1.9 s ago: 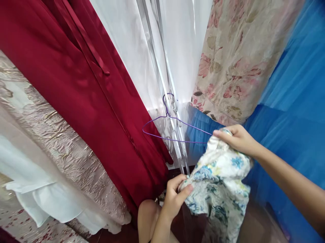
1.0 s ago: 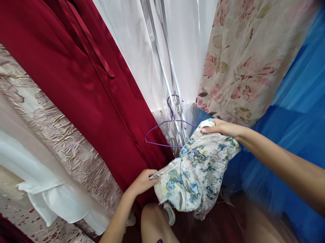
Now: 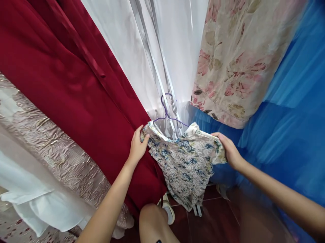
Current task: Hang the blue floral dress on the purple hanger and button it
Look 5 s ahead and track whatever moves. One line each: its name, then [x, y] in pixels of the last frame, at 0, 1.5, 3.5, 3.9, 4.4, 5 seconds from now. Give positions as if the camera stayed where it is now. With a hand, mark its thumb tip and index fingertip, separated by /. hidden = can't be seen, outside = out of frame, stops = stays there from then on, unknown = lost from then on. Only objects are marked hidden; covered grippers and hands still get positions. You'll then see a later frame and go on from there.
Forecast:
blue floral dress: [184, 162] [197, 162] [186, 173] [182, 166] [179, 168] [179, 178]
purple wire hanger: [168, 120] [163, 118] [179, 122] [180, 122] [180, 119] [180, 119]
left hand: [147, 134]/[144, 126] [150, 139]/[151, 138] unknown
right hand: [214, 133]/[210, 139] [209, 101]/[206, 115] [200, 195]/[198, 191] [194, 187]/[197, 192] [196, 190]/[200, 199] [192, 188]/[195, 196]

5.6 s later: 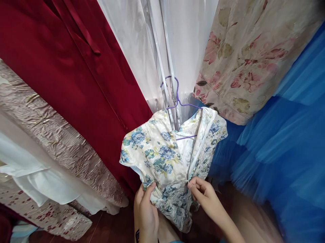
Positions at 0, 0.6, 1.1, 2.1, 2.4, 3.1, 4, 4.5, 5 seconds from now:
blue floral dress: [174, 167] [191, 153] [181, 151] [187, 150] [190, 148] [200, 156] [209, 199] [208, 209] [219, 214]
left hand: [154, 182]/[148, 174] [188, 186]/[189, 187] [190, 191]/[193, 193] [179, 115]/[178, 122] [153, 109]/[156, 117] [170, 147]/[172, 147] [215, 185]/[220, 183] [191, 188]/[201, 188] unknown
right hand: [189, 183]/[193, 194] [189, 184]/[193, 195] [186, 138]/[187, 146] [184, 121]/[186, 127] [184, 140]/[186, 146] [200, 157]/[200, 164] [210, 164]/[208, 182] [211, 197]/[204, 199] [239, 191]/[212, 184]

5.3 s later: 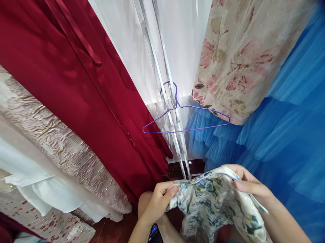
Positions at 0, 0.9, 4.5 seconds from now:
blue floral dress: [216, 208] [174, 157] [169, 175]
purple wire hanger: [179, 113] [179, 113] [168, 119]
left hand: [179, 187]/[173, 198] [146, 131]/[144, 133] [163, 186]/[171, 177]
right hand: [236, 184]/[216, 177] [199, 144]/[198, 124] [190, 181]/[193, 181]

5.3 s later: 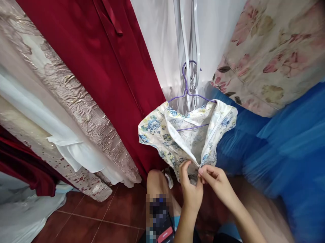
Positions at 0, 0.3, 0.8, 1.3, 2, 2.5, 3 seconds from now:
blue floral dress: [188, 138] [190, 139] [189, 150] [187, 144] [197, 137] [191, 139] [188, 143]
left hand: [194, 172]/[188, 163] [196, 171]/[198, 176] [193, 176]/[195, 182] [194, 172]/[201, 174] [186, 98]/[185, 102] [179, 100]/[178, 106] [184, 103]/[183, 109]
right hand: [200, 169]/[202, 180] [198, 168]/[200, 182] [191, 115]/[189, 125] [194, 107]/[190, 117] [191, 113]/[188, 122] [183, 121]/[182, 125] [183, 118]/[186, 129]

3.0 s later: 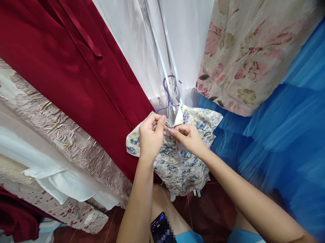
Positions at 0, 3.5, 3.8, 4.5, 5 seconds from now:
blue floral dress: [178, 155] [202, 216] [187, 193] [184, 156] [193, 156]
left hand: [168, 117]/[168, 122] [165, 205]/[163, 204] [143, 156]/[146, 153] [146, 126]/[142, 127] [146, 130]/[140, 130]

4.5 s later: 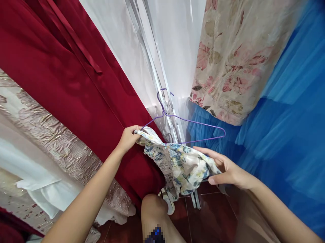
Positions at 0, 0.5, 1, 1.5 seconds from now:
blue floral dress: [178, 165] [187, 166] [191, 166] [183, 167]
left hand: [142, 135]/[138, 136] [142, 140]/[136, 139] [141, 131]/[145, 132] [141, 130]/[140, 132]
right hand: [209, 182]/[194, 149] [222, 128]/[212, 117] [207, 115]/[214, 123] unknown

